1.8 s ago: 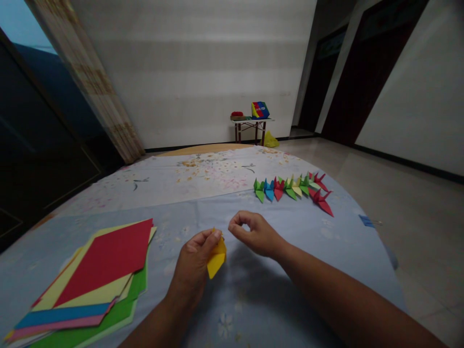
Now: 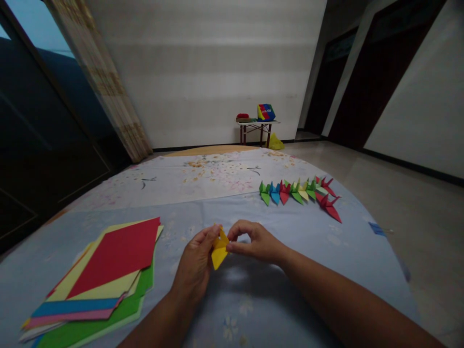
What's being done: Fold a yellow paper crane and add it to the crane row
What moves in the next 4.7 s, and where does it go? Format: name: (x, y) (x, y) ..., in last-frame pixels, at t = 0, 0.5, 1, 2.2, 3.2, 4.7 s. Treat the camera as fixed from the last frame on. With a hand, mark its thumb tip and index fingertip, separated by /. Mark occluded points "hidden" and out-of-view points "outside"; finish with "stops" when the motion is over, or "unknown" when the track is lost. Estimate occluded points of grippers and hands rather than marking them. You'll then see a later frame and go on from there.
yellow paper crane: (220, 249) (225, 246) (227, 239) (232, 241) stops
left hand: (220, 227)/(223, 229) (222, 230)/(224, 229) (221, 227)/(224, 226) (234, 241)/(234, 253) (237, 245)/(238, 255) (237, 246)/(240, 256)
right hand: (227, 249)/(228, 243) (231, 239)/(232, 241) (233, 234)/(234, 237) (232, 225)/(235, 235) (234, 226)/(238, 238) (235, 226)/(236, 234)

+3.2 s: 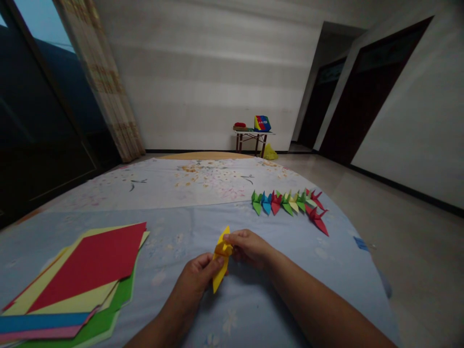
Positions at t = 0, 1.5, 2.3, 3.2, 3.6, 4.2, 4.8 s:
left hand: (226, 256)/(226, 267) (226, 257)/(228, 268) (228, 259)/(230, 272) (228, 259)/(229, 271) (229, 260)/(229, 273) (223, 251)/(225, 261) (217, 242)/(223, 248)
right hand: (224, 236)/(227, 249) (225, 236)/(225, 244) (227, 233)/(226, 240) (225, 234)/(226, 245) (228, 231)/(228, 239) (229, 222)/(228, 238) (222, 241)/(227, 248)

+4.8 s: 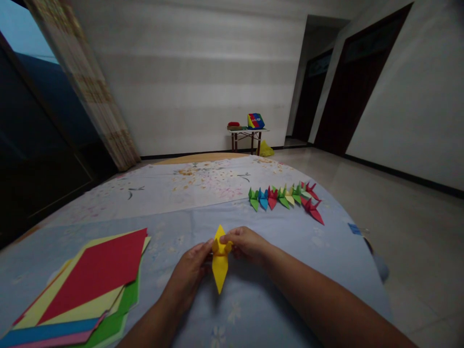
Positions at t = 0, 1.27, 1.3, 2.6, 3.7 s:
yellow paper crane: (220, 253) (225, 244) (225, 244) (215, 234) (250, 224)
left hand: (216, 240)/(223, 246) (228, 254)/(229, 263) (228, 255)/(229, 263) (222, 246)/(222, 248) (231, 250)/(231, 255)
right hand: (221, 239)/(227, 245) (224, 231)/(228, 239) (225, 231)/(228, 239) (222, 238)/(219, 231) (252, 218)/(250, 216)

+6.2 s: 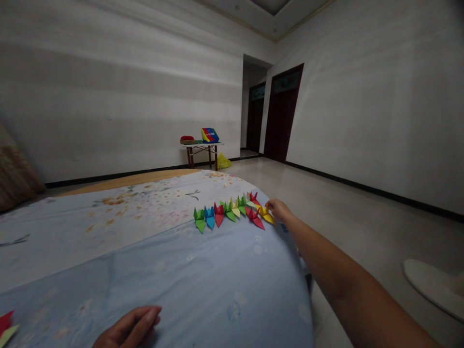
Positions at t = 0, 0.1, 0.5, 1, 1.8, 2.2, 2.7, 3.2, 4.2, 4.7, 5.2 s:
red paper sheet: (4, 322) (4, 322) (4, 322) (4, 322) (4, 322) (4, 322) outside (75, 329) outside outside outside
stack of colored paper sheets: (7, 335) (7, 335) (7, 335) (7, 335) (7, 335) (7, 335) (7, 335) (7, 335) (7, 335) (7, 335) outside
right hand: (270, 209)/(265, 208) (269, 208)/(265, 209) (273, 204)/(269, 198) (241, 211)/(236, 210) (202, 249)/(198, 248) (199, 253)/(195, 252) stops

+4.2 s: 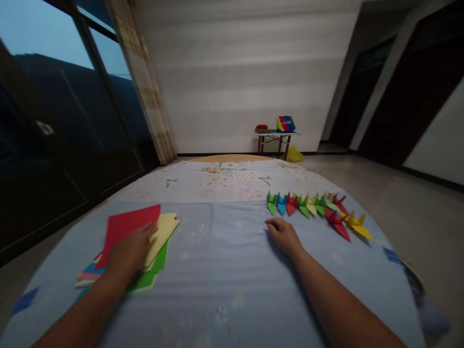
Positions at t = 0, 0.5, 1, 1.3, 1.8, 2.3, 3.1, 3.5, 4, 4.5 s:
red paper sheet: (129, 231) (126, 242) (118, 243) (120, 244) (123, 229) (119, 247) (124, 245) stops
pink paper sheet: (88, 276) (88, 276) (88, 276) (104, 271) (126, 263) (151, 240) (188, 235) (253, 242) stops
stack of colored paper sheets: (154, 246) (154, 246) (149, 245) (153, 240) (134, 236) (146, 234) (138, 262) stops
left hand: (152, 235)/(159, 226) (168, 241)/(161, 239) (151, 237)/(151, 244) (155, 254)/(155, 241) (127, 241)/(145, 220) (153, 250)/(150, 250) (185, 233)/(184, 237) (250, 258)/(251, 261) (245, 249)/(247, 254) (238, 251)/(239, 252)
right hand: (270, 225)/(265, 224) (271, 224)/(264, 223) (270, 227)/(265, 224) (270, 227)/(266, 224) (270, 226)/(266, 224) (270, 227)/(266, 225) (269, 226)/(265, 223) (275, 223)/(270, 220) (266, 261)/(257, 245) (269, 247)/(266, 248)

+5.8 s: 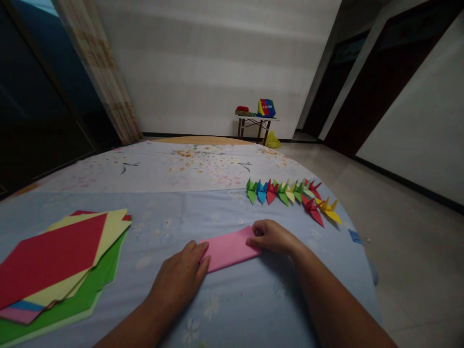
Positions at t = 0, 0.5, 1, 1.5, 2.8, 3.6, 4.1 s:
pink paper sheet: (229, 248) (229, 250) (231, 249) (229, 250) (227, 245) (224, 239) (225, 239)
left hand: (207, 258)/(208, 247) (207, 260)/(209, 251) (207, 258)/(205, 241) (207, 251)/(204, 244) (208, 241)/(203, 243) (204, 235)/(199, 239) (203, 234)/(200, 240)
right hand: (249, 243)/(255, 242) (248, 237)/(251, 237) (249, 238)/(250, 237) (249, 239)/(250, 233) (247, 232)/(250, 223) (250, 223)/(252, 215) (250, 222)/(252, 216)

